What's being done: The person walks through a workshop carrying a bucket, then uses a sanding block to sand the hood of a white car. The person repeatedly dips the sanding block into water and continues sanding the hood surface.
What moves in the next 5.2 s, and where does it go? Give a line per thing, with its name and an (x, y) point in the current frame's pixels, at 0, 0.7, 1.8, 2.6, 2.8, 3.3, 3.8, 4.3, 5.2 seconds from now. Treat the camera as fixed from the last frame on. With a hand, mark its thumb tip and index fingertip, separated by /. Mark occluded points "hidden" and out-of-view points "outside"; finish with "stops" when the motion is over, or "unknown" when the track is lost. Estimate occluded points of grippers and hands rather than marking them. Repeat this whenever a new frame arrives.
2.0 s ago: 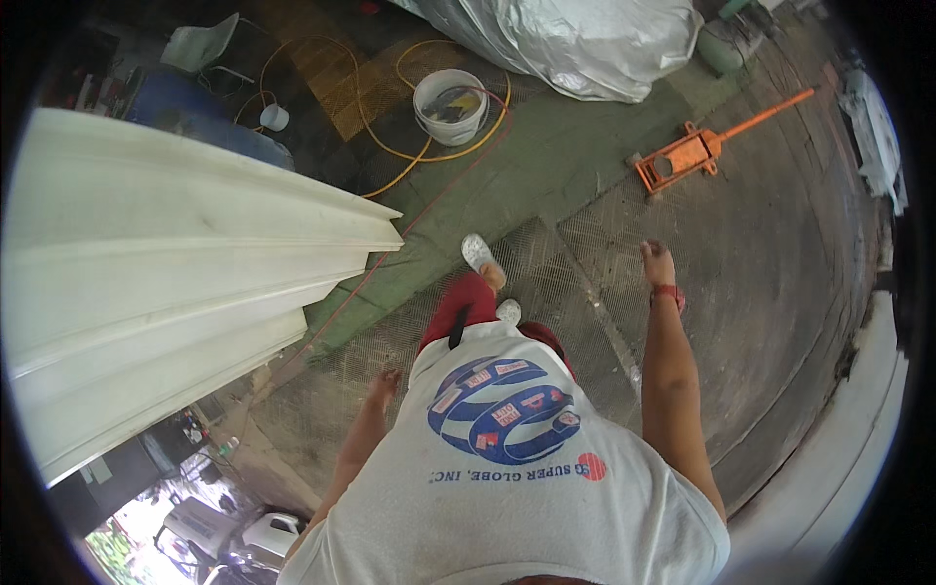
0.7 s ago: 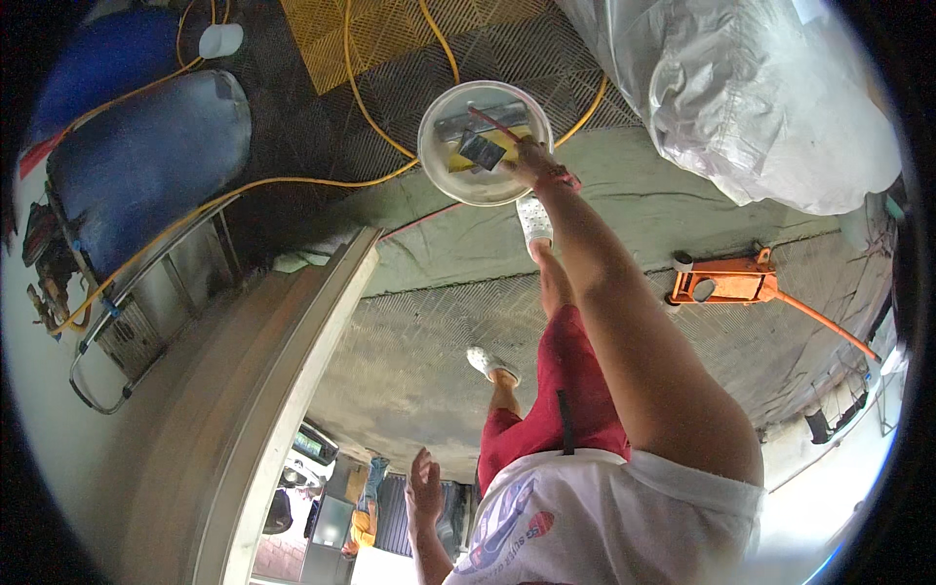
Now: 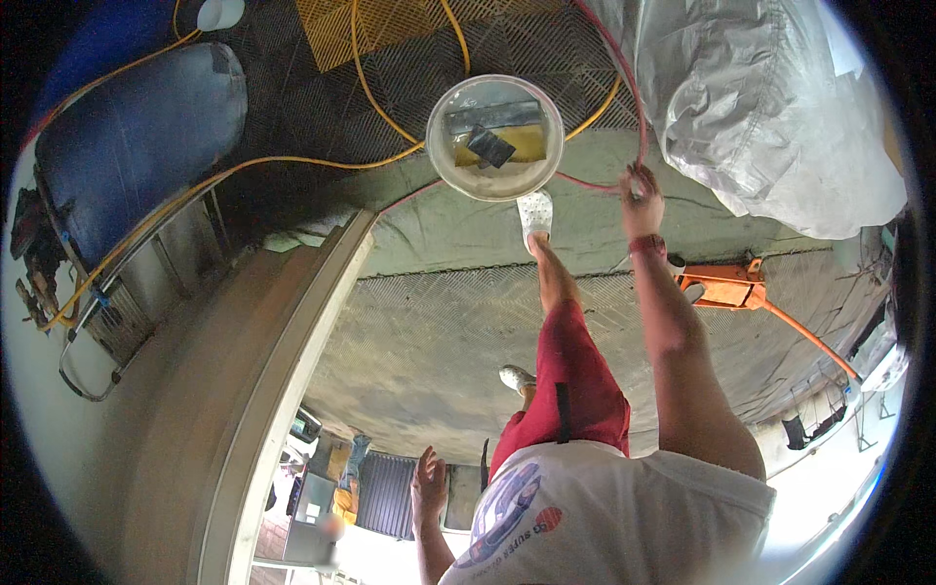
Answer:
white plastic bucket: (494, 137) (486, 140) (583, 373) (558, 466) (558, 466) (631, 457) (689, 444) (754, 436) (835, 384)
red air hose: (639, 164) (578, 117) (578, 117) hidden hidden hidden hidden hidden hidden
left hand: (441, 459)/(430, 447) (439, 451)/(427, 436) (328, 383)/(325, 370) (593, 374)/(580, 356) (661, 342)/(648, 324) (847, 374)/(852, 350) (872, 370)/(879, 355) unknown
right hand: (618, 176)/(630, 164) (547, 162)/(536, 179) (584, 363)/(569, 352) (559, 464)/(549, 459) (555, 470)/(549, 463) (615, 469)/(613, 463) (675, 460)/(676, 455) (739, 450)/(739, 445) (824, 395)/(824, 395)

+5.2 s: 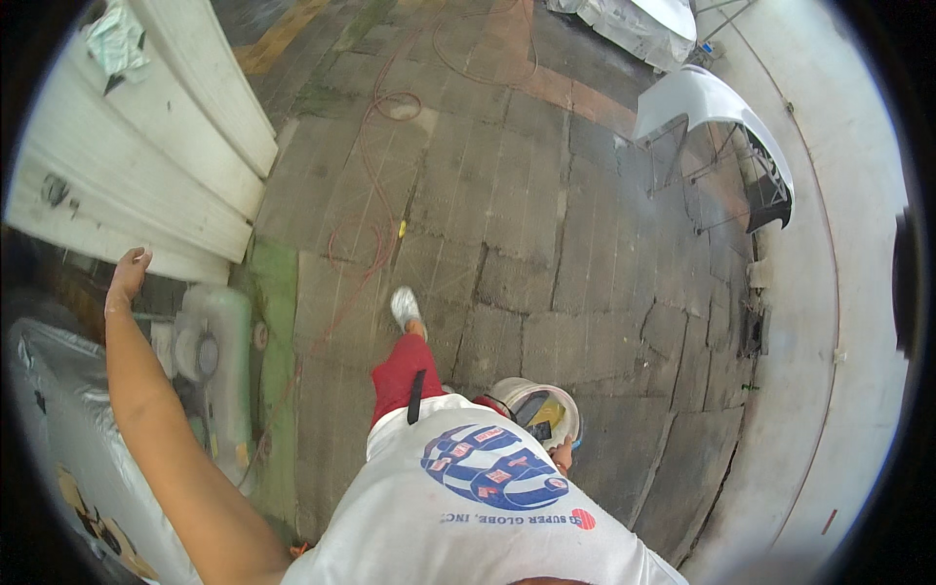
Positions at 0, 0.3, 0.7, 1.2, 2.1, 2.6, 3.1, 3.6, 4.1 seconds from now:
white plastic bucket: (538, 414) (566, 344) (548, 221) (539, 110) (530, 23) outside outside outside outside
left hand: (148, 253)/(141, 251) (193, 156)/(185, 160) (252, 47)/(240, 53) outside outside outside outside outside outside
right hand: (571, 432)/(560, 445) (591, 356)/(575, 367) (585, 221)/(571, 232) (568, 105)/(559, 111) (548, 13)/(540, 22) outside outside outside outside

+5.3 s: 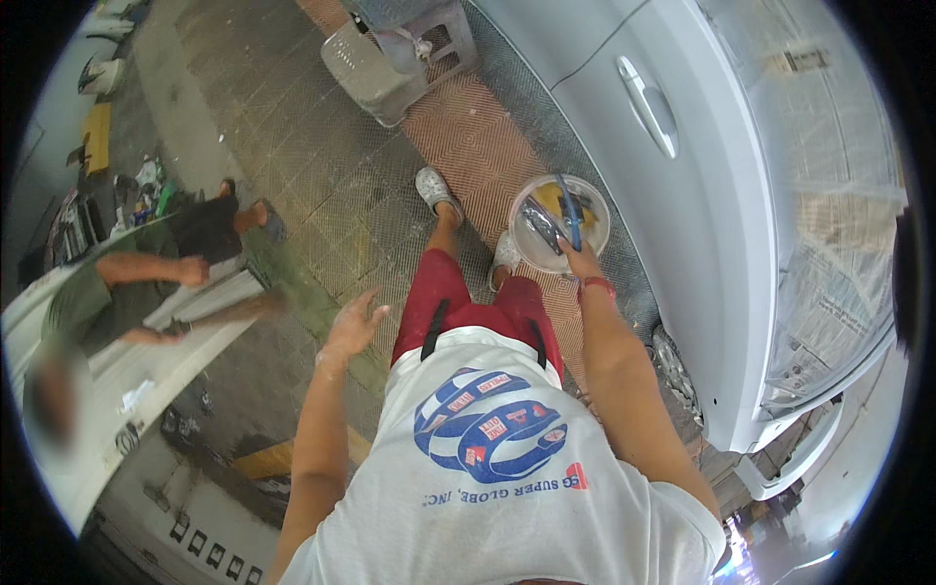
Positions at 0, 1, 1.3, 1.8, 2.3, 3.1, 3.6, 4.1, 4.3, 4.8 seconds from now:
white plastic bucket: (560, 222) (489, 124) stops
dark wet cloth: hidden hidden hidden hidden hidden (491, 127) (486, 136) (479, 108) (469, 125) (478, 68)
left hand: (386, 307)/(375, 288) (469, 238)/(456, 214) (463, 238)/(452, 218) (462, 241)/(453, 226) (462, 244)/(454, 227) (463, 241)/(452, 230) (464, 252)/(454, 238) (463, 210)/(451, 206) (448, 136)/(466, 137) (466, 56)/(494, 54)
right hand: (558, 239)/(569, 245) (482, 140)/(492, 136) (490, 119)/(482, 105) (478, 151)/(478, 135) (484, 139)/(490, 139) (507, 112)/(503, 116) (492, 110)/(494, 115) (494, 98)/(486, 100) (472, 102)/(471, 94) (499, 48)/(489, 51)

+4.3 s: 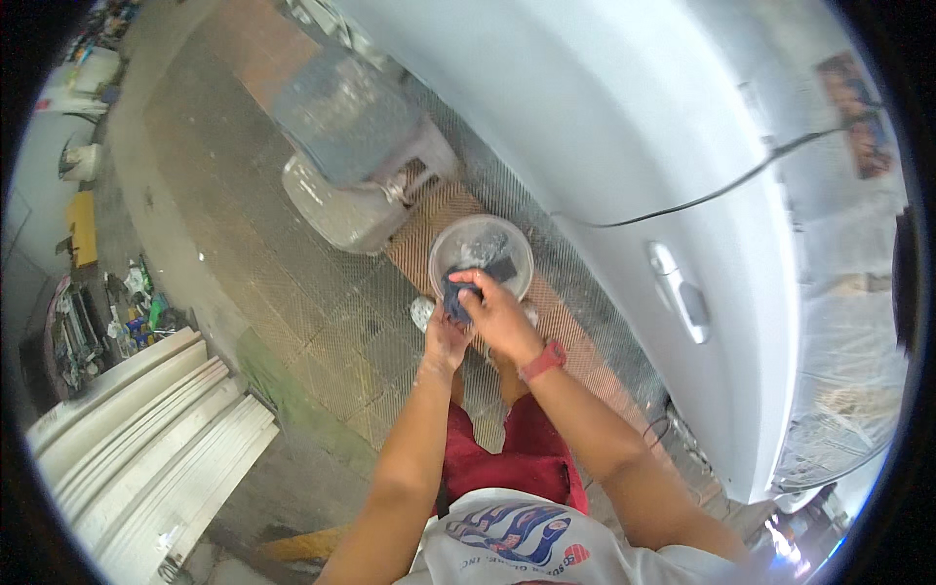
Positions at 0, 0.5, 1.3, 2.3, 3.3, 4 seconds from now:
dark wet cloth: (461, 298) (464, 262) (610, 259) (578, 418) hidden hidden
left hand: (438, 300)/(458, 292) (449, 256)/(485, 242) (234, 399)/(235, 400) (129, 145)/(136, 143) unknown
right hand: (462, 294)/(460, 275) (493, 246)/(478, 235) (644, 262)/(620, 247) (625, 432)/(600, 409) unknown

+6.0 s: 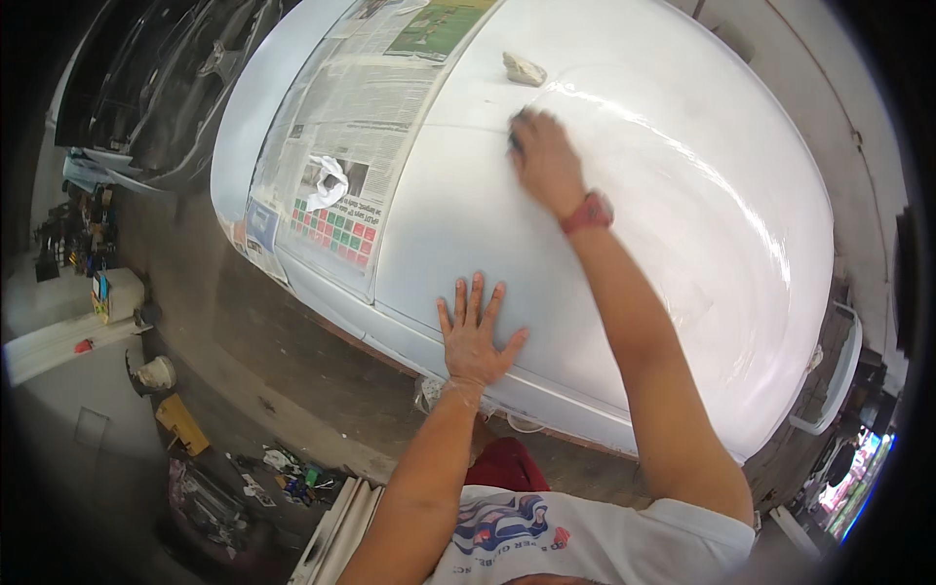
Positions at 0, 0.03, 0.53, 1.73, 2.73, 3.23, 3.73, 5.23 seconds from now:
dark wet cloth: (522, 132) (506, 143) (469, 82) (594, 266) (467, 247) (393, 263) (653, 367) (790, 305)
left hand: (521, 329)/(497, 282) (522, 329)/(497, 282) (523, 330)/(500, 283) (513, 318)/(493, 275) (489, 260)/(489, 236) (412, 277)/(413, 256) (632, 365)/(642, 327) (538, 322)/(543, 276)
right hand: (518, 143)/(519, 114) (505, 158)/(503, 129) (450, 90)/(457, 77) (650, 371)/(683, 358) (653, 371)/(685, 369) (652, 371)/(683, 367) (652, 378)/(686, 373) (784, 310)/(791, 296)

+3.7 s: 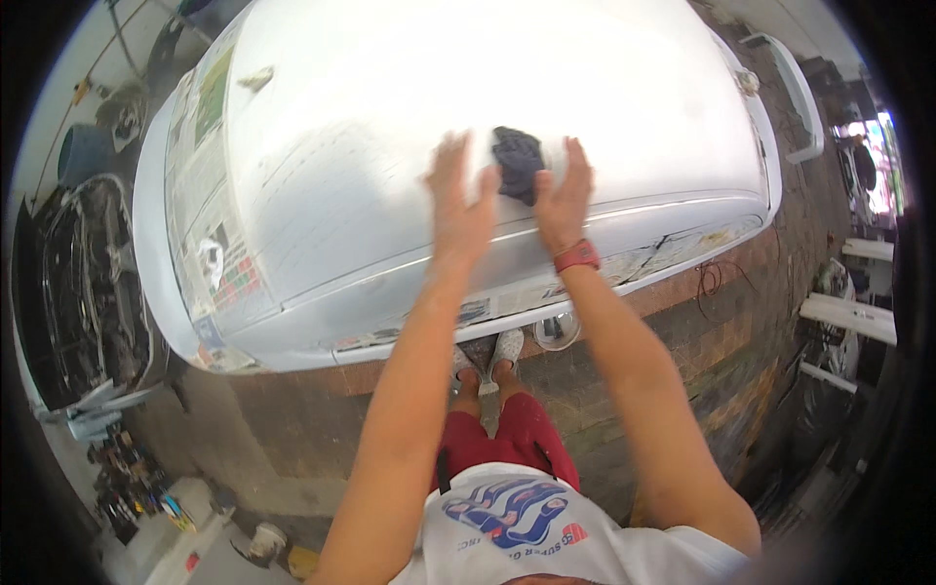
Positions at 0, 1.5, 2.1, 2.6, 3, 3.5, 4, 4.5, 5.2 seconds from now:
dark wet cloth: (516, 162) (636, 28) (442, 156) (675, 154) (657, 115) (463, 177) (388, 150) (473, 170) (472, 178)
left hand: (479, 173)/(455, 139) (391, 221)/(357, 185) (384, 211)/(350, 182) (387, 210)/(357, 178) (394, 212)/(359, 181) (398, 206)/(364, 179) (396, 202)/(360, 176) (381, 211)/(335, 187) (249, 101)/(232, 100)
right hand: (527, 172)/(554, 138) (637, 37)/(631, 22) (481, 176)/(459, 153) (668, 176)/(674, 153) (647, 127)/(646, 103) (472, 192)/(453, 165) (374, 154)/(386, 137) (459, 188)/(466, 145) (460, 204)/(463, 157)

